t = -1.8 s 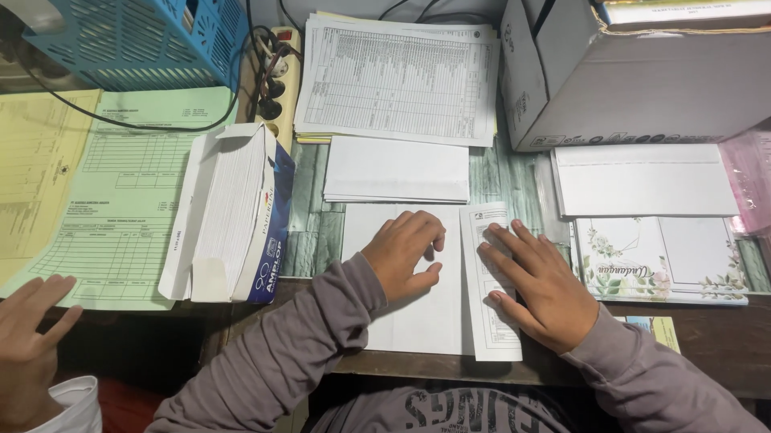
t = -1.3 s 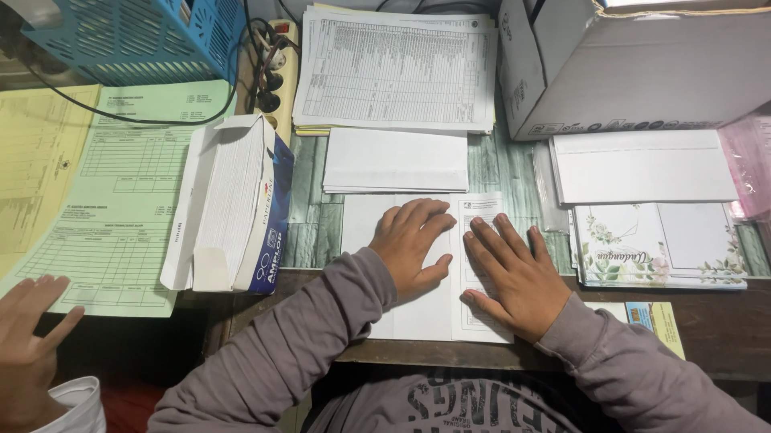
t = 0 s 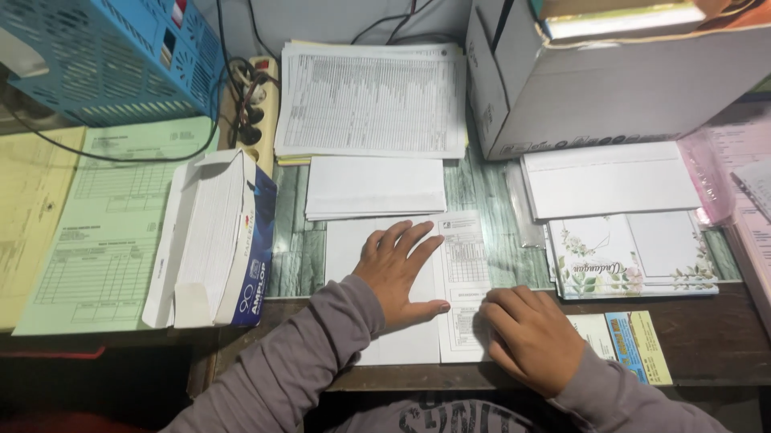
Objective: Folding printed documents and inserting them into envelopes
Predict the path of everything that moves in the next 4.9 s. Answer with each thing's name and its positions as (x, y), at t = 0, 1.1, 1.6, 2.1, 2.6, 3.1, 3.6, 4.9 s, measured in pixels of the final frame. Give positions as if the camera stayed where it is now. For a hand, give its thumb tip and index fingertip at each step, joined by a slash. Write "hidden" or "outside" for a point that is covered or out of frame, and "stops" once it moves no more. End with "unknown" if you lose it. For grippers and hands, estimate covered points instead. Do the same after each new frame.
white printed form sheet: (410, 289) (411, 290) (411, 288) (433, 277) (480, 290) (471, 287) (440, 298) (434, 298)
left hand: (447, 307)/(441, 240) (447, 307)/(440, 239) (446, 304)/(440, 228) (422, 261)/(401, 192) (266, 195)/(314, 180) (428, 295)/(433, 257) (445, 324)/(447, 277) (433, 297)/(431, 240)
right hand: (491, 338)/(487, 320) (548, 418)/(504, 375) (471, 294)/(477, 236) (497, 289)/(555, 199) (555, 303)/(550, 280) (542, 296)/(539, 298) (491, 295)/(453, 282) (472, 331)/(461, 269)

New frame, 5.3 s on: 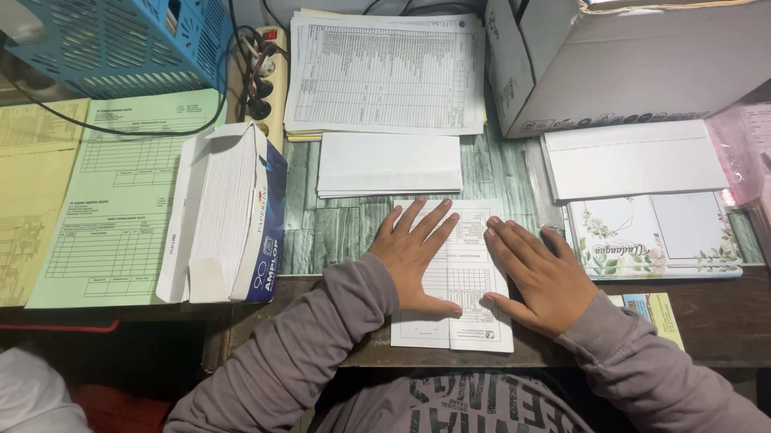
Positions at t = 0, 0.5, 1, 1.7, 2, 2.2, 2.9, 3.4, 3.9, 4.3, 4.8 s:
white printed form sheet: (452, 274) (450, 274) (449, 273) (453, 272) (481, 205) (490, 238) (437, 272) (453, 277) (458, 271) (464, 270) (466, 275)
left hand: (462, 315)/(456, 217) (458, 344)/(457, 216) (455, 349)/(451, 215) (457, 345)/(462, 210) (423, 235)/(384, 152) (381, 187)/(392, 217) (414, 223)/(412, 229) (425, 246)/(441, 238) (451, 276)/(458, 231) (460, 287)/(466, 231) (453, 339)/(461, 215)
right hand: (484, 299)/(483, 234) (482, 338)/(486, 254) (546, 391)/(524, 375) (498, 277)/(532, 187) (537, 230)/(522, 197) (547, 256)/(529, 220) (481, 281)/(458, 265) (467, 287)/(453, 257) (491, 252)/(479, 252) (485, 235)/(474, 205) (478, 269)/(462, 224)

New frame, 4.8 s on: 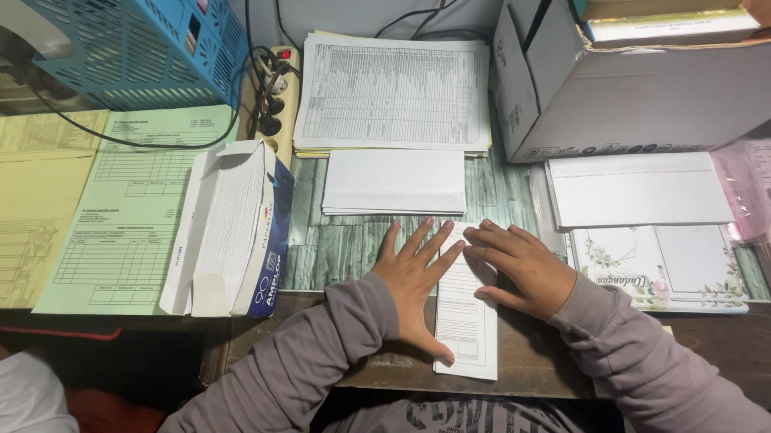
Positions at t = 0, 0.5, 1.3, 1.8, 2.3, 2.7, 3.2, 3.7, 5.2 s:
white printed form sheet: (466, 301) (473, 302) (475, 309) (438, 271) (435, 273) (442, 267) (418, 264) (422, 275) (455, 275)
white envelope with patterned flap: (638, 190) (638, 190) (638, 190) (638, 190) (638, 190) (638, 190) (638, 190) (638, 190) (580, 211)
left hand: (451, 365)/(463, 241) (456, 411)/(460, 298) (435, 413)/(451, 396) (457, 317)/(448, 251) (435, 321)/(382, 249) (454, 302)/(462, 252) (427, 269)/(441, 208) (434, 283)/(424, 265) (467, 298)/(477, 267)
right hand: (479, 295)/(464, 249) (475, 288)/(466, 250) (457, 288)/(443, 247) (483, 280)/(488, 246) (488, 272)/(487, 245) (492, 266)/(494, 246) (479, 262)/(481, 206) (501, 248)/(498, 218) (599, 238)/(608, 228)

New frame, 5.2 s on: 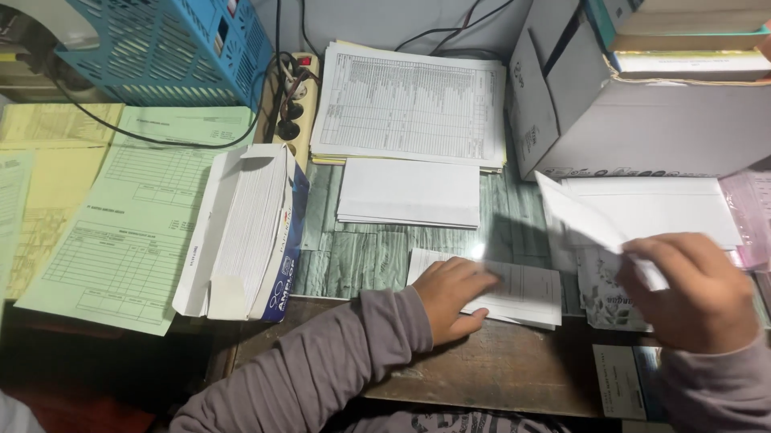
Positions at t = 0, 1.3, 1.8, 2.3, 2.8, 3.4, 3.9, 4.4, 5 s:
white printed form sheet: (487, 289) (518, 306) (518, 306) (518, 306) (518, 306) (518, 306) (501, 296) (491, 290) (505, 310)
white envelope with patterned flap: (602, 231) (530, 211) (461, 233) (465, 236) (456, 239) (465, 247) (447, 229) (416, 203) (407, 189)
left hand: (486, 311)/(496, 281) (457, 268)/(481, 221) (462, 255)/(461, 226) (453, 249)/(450, 218) (431, 241)/(429, 196) (463, 285)/(424, 178) (427, 242)/(412, 167) (406, 219)/(373, 156) (402, 212)/(364, 150)
right hand: (620, 258)/(629, 249) (550, 249)/(525, 227) (491, 267)/(487, 223) (467, 268)/(480, 234) (487, 267)/(471, 247) (462, 270)/(460, 264) (473, 283)/(479, 260) (476, 319)/(492, 263) (495, 318)/(495, 268)

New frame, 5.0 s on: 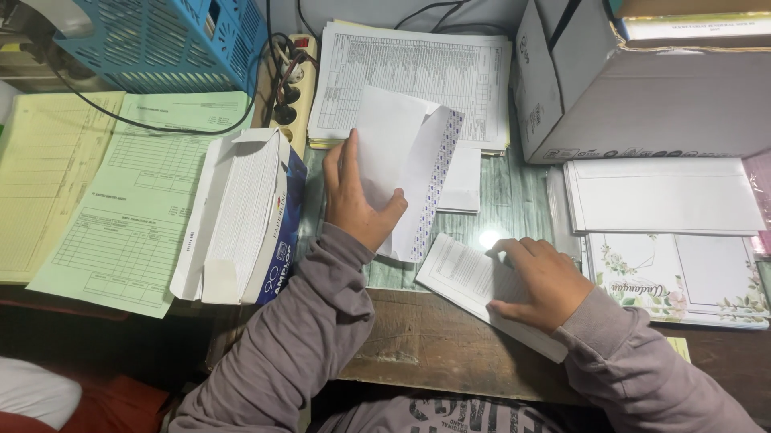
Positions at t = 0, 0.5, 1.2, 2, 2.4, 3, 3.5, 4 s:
white printed form sheet: (494, 295) (516, 230) (528, 205) (533, 236) (484, 240) (476, 240) (497, 260) (495, 246)
white envelope with patterned flap: (400, 172) (394, 174) (400, 179) (409, 189) (409, 190) (412, 187) (426, 198) (434, 198)
left hand: (396, 196)/(355, 132) (399, 195)/(343, 135) (416, 204)/(352, 136) (425, 208)/(366, 139) (425, 210)/(367, 140) (426, 212)/(369, 144) (437, 224)/(383, 147) (453, 233)/(392, 151)
right hand: (494, 304)/(495, 253) (536, 240)/(529, 217) (544, 229)/(567, 203) (598, 214)/(500, 198) (492, 242)/(487, 215) (498, 233)/(497, 226) (501, 277)/(501, 226) (472, 287)/(516, 206)

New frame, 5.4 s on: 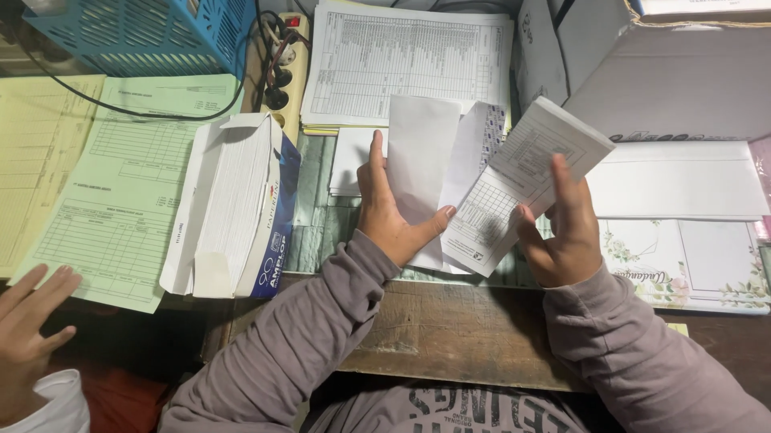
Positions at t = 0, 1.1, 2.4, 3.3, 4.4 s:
white printed form sheet: (525, 188) (518, 192) (497, 216) hidden hidden
white envelope with patterned flap: (431, 180) (429, 180) (447, 187) (475, 216) (462, 209)
left hand: (453, 211)/(374, 132) (454, 212)/(380, 128) (474, 237)/(400, 130) (458, 225)/(433, 160) (467, 241)/(413, 145)
right hand: (521, 206)/(558, 150) (488, 237)/(527, 166) (501, 229)/(505, 187) (500, 228)/(510, 194) (498, 235)/(473, 210)

